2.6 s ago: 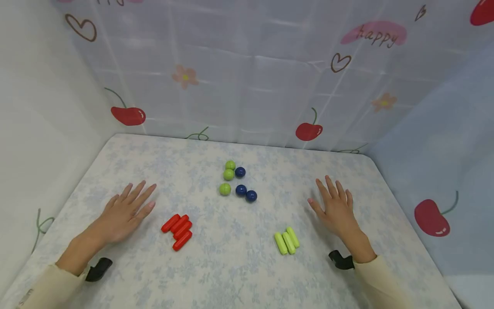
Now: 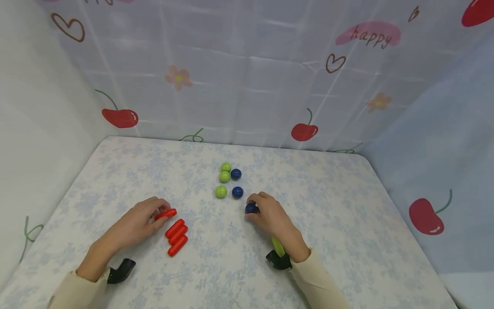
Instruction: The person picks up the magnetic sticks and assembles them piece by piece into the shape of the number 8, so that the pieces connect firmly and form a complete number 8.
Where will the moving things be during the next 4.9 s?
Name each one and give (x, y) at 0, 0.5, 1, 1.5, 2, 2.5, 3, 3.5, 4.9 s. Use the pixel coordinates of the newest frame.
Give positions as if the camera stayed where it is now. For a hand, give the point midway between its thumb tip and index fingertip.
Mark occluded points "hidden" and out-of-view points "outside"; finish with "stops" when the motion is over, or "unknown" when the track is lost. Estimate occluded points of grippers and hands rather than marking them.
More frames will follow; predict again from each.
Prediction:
red magnetic stick: (166, 215) (195, 210) (225, 210) (232, 212) (235, 212) stops
lime green magnetic ball: (221, 191) (221, 191) (221, 191) (221, 191) (221, 191) (221, 191) (221, 192) (217, 204) (221, 211)
left hand: (171, 216) (201, 212) (228, 213) (235, 215) (237, 216) (233, 212) (227, 193) (223, 206) (218, 208)

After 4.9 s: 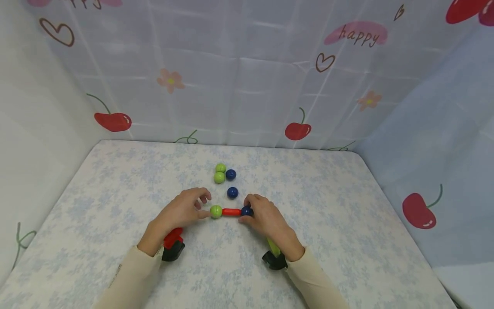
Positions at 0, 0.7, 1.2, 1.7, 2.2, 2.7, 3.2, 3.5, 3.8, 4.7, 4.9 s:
red magnetic stick: (168, 230) (168, 230) (172, 231) (170, 230) (176, 222) (197, 222) (211, 225) stops
left hand: (213, 209) (175, 226) (174, 228) (175, 231) (182, 222) (202, 220) (217, 225) (217, 220) (217, 219) (218, 215) (218, 215)

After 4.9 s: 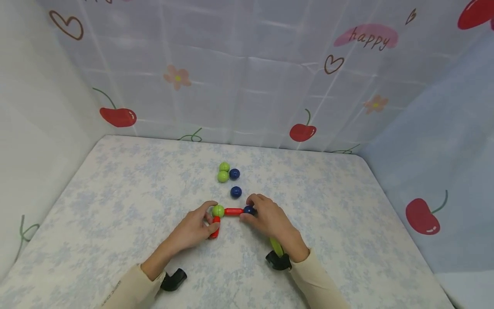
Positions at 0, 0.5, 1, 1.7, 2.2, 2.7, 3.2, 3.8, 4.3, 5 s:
lime green magnetic ball: (223, 176) (223, 176) (223, 176) (220, 178) (218, 187) (224, 201) (221, 237) (212, 244) (208, 242) (208, 242)
left hand: (221, 214) (221, 214) (221, 214) (221, 214) (221, 214) (220, 213) (219, 213) (218, 213) (215, 212) (188, 242)
right hand: (246, 211) (243, 197) (235, 181) (219, 179) (218, 188) (225, 203) (222, 239) (216, 244) (250, 209) (248, 210)

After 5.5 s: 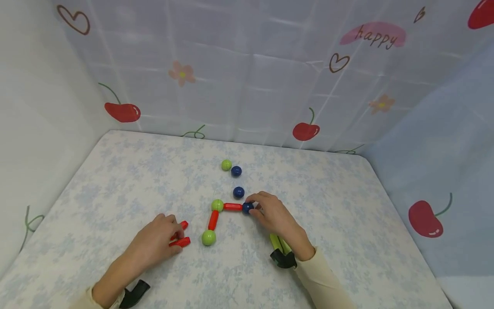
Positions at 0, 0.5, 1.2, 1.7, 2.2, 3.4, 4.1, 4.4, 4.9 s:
red magnetic stick: (181, 243) (192, 233) (216, 229) (224, 236) (224, 239) stops
left hand: (183, 248) (198, 237) (217, 233) (224, 239) (225, 243) (221, 242) stops
right hand: (249, 208) (249, 208) (249, 208) (249, 207) (249, 208) (248, 207) (249, 205) (246, 192) (245, 196)

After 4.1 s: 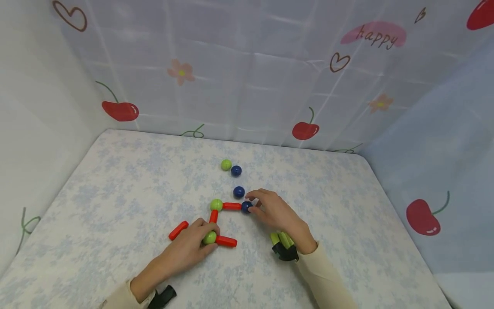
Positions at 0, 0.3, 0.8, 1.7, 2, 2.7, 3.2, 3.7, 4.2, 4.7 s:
dark blue magnetic ball: (239, 192) (239, 192) (244, 192) (262, 208) (263, 218) (247, 238) (244, 240) stops
left hand: (221, 243) (221, 243) (221, 243) (221, 244) (222, 244) (222, 243) (222, 242) (222, 243) (222, 243) (215, 232)
right hand: (249, 204) (247, 192) (245, 196) (260, 212) (259, 222) (243, 243) (241, 244) (241, 245) (245, 229) (249, 209)

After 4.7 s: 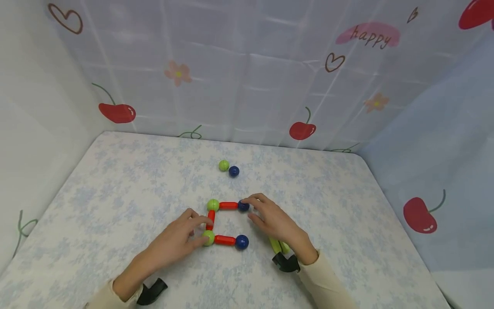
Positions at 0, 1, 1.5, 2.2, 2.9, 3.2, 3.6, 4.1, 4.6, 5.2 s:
red magnetic stick: (177, 226) (178, 215) (198, 215) (242, 222) (243, 226) (242, 229) (242, 226) (243, 222) (243, 221) (243, 215)
left hand: (213, 233) (187, 216) (207, 213) (247, 219) (247, 226) (246, 243) (246, 242) (246, 237) (223, 224) (222, 222)
right hand: (247, 209) (248, 208) (248, 208) (248, 208) (247, 209) (247, 208) (247, 209) (247, 208) (241, 224) (241, 220)

